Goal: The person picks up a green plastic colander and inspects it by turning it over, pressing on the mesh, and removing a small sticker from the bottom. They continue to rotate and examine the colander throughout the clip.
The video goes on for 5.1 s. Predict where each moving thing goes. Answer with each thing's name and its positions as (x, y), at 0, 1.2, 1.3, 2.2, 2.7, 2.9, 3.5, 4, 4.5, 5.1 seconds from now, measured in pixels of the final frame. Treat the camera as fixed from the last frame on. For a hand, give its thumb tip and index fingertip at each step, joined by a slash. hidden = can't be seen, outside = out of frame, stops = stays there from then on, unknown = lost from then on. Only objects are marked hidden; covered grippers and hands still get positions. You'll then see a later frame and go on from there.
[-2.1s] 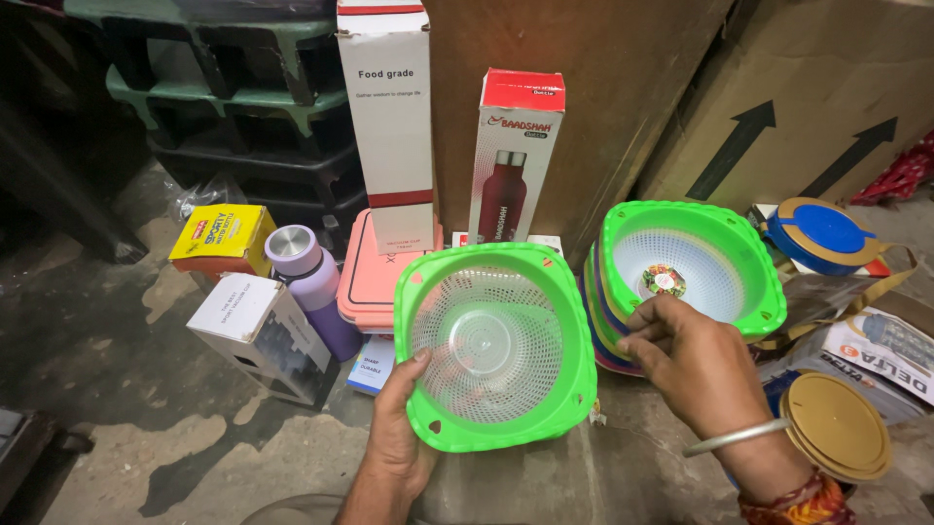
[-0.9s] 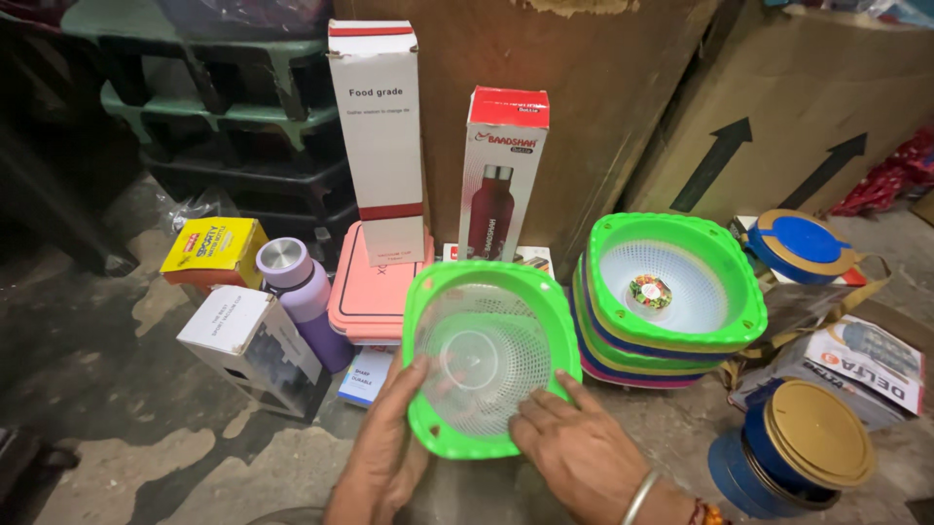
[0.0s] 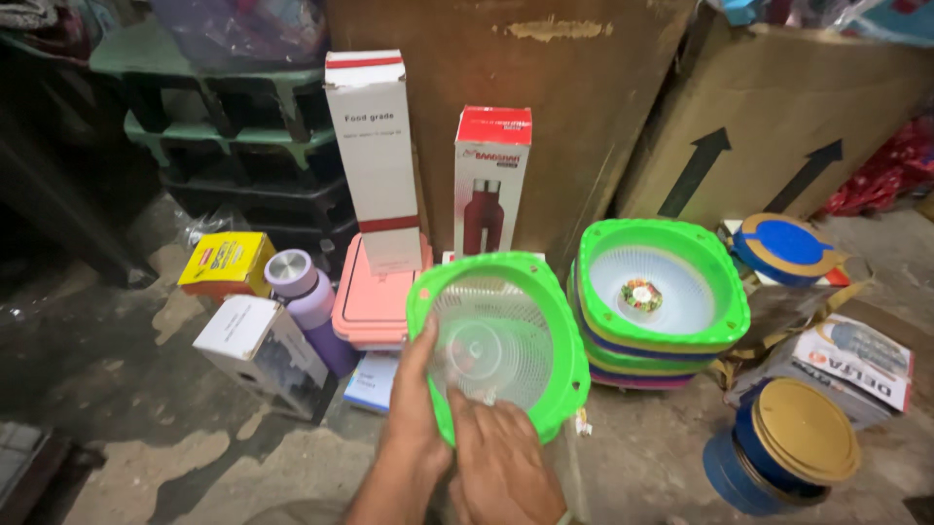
green-rimmed plastic colander: (496, 350) (497, 358) (492, 360) (512, 369) (487, 366) (495, 364) (498, 360) (516, 339) (518, 349) (511, 367)
left hand: (425, 325)/(449, 313) (411, 310)/(456, 305) (406, 316)/(449, 308) (439, 308)/(448, 325) (402, 314)/(430, 352) (420, 314)/(442, 349) (394, 340)/(432, 365) (442, 336)/(463, 268) (518, 282)/(501, 334) (443, 314)/(454, 351)
right hand: (460, 461)/(455, 398) (498, 438)/(489, 427) (495, 450)/(480, 432) (572, 324)/(573, 295) (519, 339)/(527, 299) (502, 366)/(514, 314) (573, 312)/(529, 303) (564, 317)/(560, 288) (508, 388)/(541, 307) (558, 329)/(561, 299)

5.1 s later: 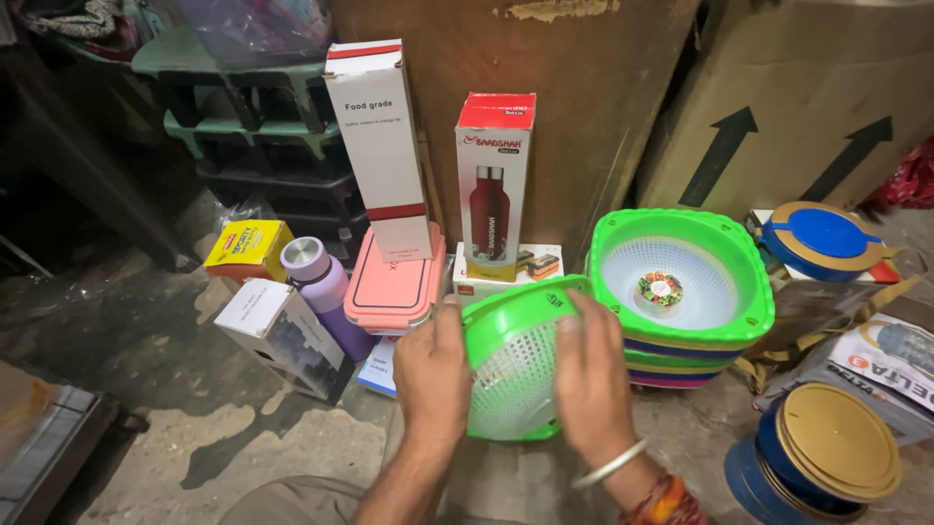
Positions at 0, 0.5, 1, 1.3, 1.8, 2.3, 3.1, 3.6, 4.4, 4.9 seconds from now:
green-rimmed plastic colander: (515, 357) (510, 375) (515, 385) (515, 380) (505, 391) (519, 390) (513, 376) (490, 364) (507, 375) (493, 363)
left hand: (447, 302)/(460, 339) (450, 308)/(458, 358) (496, 296)/(484, 337) (462, 276)/(454, 339) (480, 287)/(467, 331) (454, 298)/(448, 353) (518, 300)/(507, 357) (390, 315)/(434, 364) (427, 315)/(459, 351) (405, 324)/(443, 355)
right hand: (564, 320)/(570, 290) (543, 330)/(563, 285) (548, 336)/(548, 313) (585, 329)/(577, 302) (547, 331)/(550, 315) (567, 323)/(569, 310) (524, 358)/(536, 322) (503, 381)/(515, 319) (546, 338)/(559, 304) (503, 385)/(502, 333)

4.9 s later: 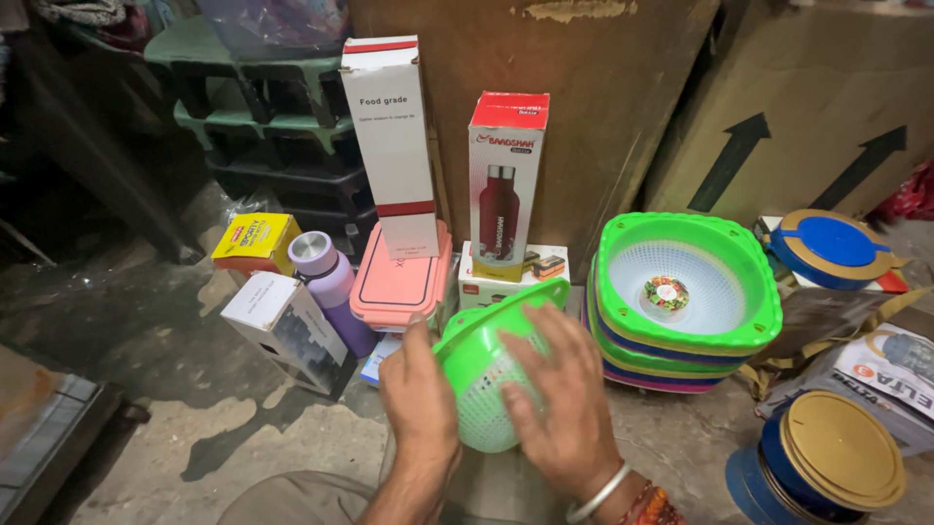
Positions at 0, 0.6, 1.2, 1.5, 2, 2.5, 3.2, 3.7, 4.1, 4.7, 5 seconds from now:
green-rimmed plastic colander: (499, 363) (519, 360) (530, 350) (510, 351) (497, 377) (504, 358) (515, 375) (518, 372) (484, 351) (493, 357) (508, 324)
left hand: (411, 321)/(448, 354) (444, 327)/(477, 332) (477, 358)/(452, 332) (405, 325)/(447, 306) (415, 362)/(452, 356) (431, 363)/(461, 345) (460, 398)/(471, 349) (472, 403)/(455, 343) (435, 382)/(448, 345) (441, 381)/(440, 328) (413, 365)/(454, 302)
right hand: (509, 385)/(509, 333) (563, 349)/(580, 305) (596, 337)/(593, 295) (582, 345)/(572, 299) (564, 332)/(585, 292) (448, 381)/(453, 344) (469, 346)/(497, 275) (415, 409)/(417, 324) (501, 336)/(533, 265) (532, 435)/(508, 399) (512, 434)/(493, 391)

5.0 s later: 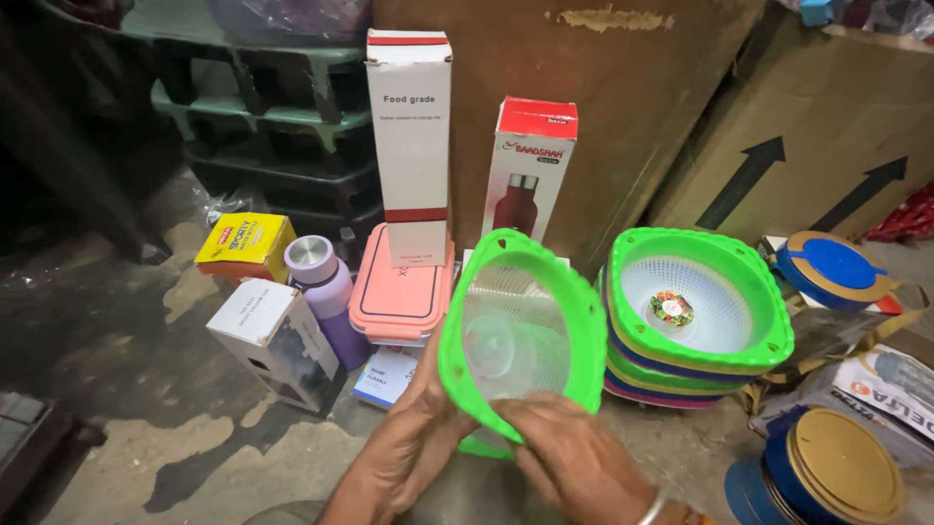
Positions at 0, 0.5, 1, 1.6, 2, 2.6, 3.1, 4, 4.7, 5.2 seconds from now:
green-rimmed plastic colander: (521, 338) (517, 361) (522, 372) (506, 369) (503, 369) (499, 371) (496, 373) (494, 375) (487, 367) (478, 342)
left hand: (432, 385)/(463, 314) (420, 358)/(444, 314) (420, 376)/(450, 342) (471, 407)/(430, 346) (477, 408)/(434, 343) (479, 403)/(429, 341) (407, 368)/(429, 350) (427, 369)/(458, 365) (372, 366)/(431, 353) (365, 341)/(430, 323)
right hand: (520, 453)/(500, 408) (578, 398)/(543, 376) (610, 366)/(563, 363) (538, 420)/(584, 321) (532, 416)/(586, 322) (533, 418)/(588, 327) (535, 425)/(586, 327) (519, 353)/(546, 310) (455, 410)/(464, 350) (518, 340)/(549, 292)

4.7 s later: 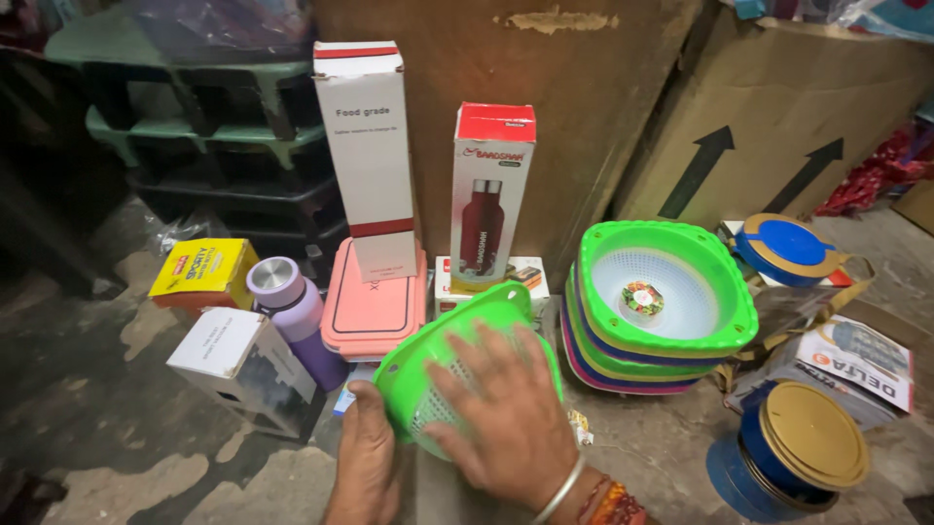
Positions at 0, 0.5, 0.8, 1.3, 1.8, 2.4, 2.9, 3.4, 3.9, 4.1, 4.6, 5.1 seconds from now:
green-rimmed plastic colander: (467, 373) (456, 350) (483, 370) (510, 369) (489, 374) (497, 388) (474, 377) (474, 374) (468, 362) (478, 351) (521, 321) (551, 349)
left hand: (350, 384)/(410, 364) (340, 360)/(406, 334) (389, 347)/(442, 344) (472, 333)/(491, 354) (438, 319)/(474, 337) (403, 339)/(460, 331) (363, 357)/(416, 331) (370, 364)/(423, 333) (347, 354)/(397, 326) (345, 341)/(401, 314) (520, 345)/(419, 288) (551, 445)/(490, 293)
right hand: (437, 422)/(442, 360) (495, 345)/(522, 293) (431, 445)/(418, 386) (539, 295)/(515, 283) (495, 324)/(490, 287) (472, 371)/(482, 315) (551, 314)/(532, 291) (459, 368)/(471, 304) (565, 311)/(543, 305) (588, 326)/(549, 321) (593, 332)/(557, 308) (600, 322)/(561, 314)

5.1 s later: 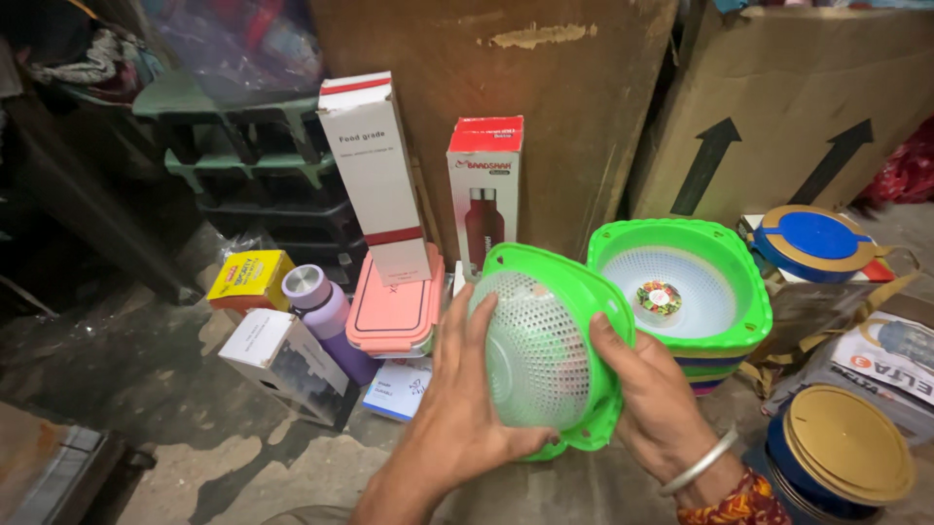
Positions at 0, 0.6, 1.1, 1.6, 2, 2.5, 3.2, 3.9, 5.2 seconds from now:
green-rimmed plastic colander: (550, 347) (523, 342) (533, 345) (548, 340) (553, 342) (552, 341) (559, 335) (542, 329) (515, 303)
left hand: (549, 440)/(485, 294) (530, 369)/(435, 283) (554, 382)/(453, 299) (569, 416)/(473, 298) (577, 406)/(472, 294) (540, 383)/(472, 294) (552, 378)/(485, 285) (509, 336)/(464, 314) (397, 267)/(447, 260)
right hand: (600, 321)/(565, 314) (582, 346)/(548, 343) (605, 328)/(561, 343) (635, 311)/(573, 318) (646, 307)/(584, 305) (651, 308)/(587, 303) (665, 303)/(609, 287) (634, 321)/(585, 315) (630, 273)/(589, 267)

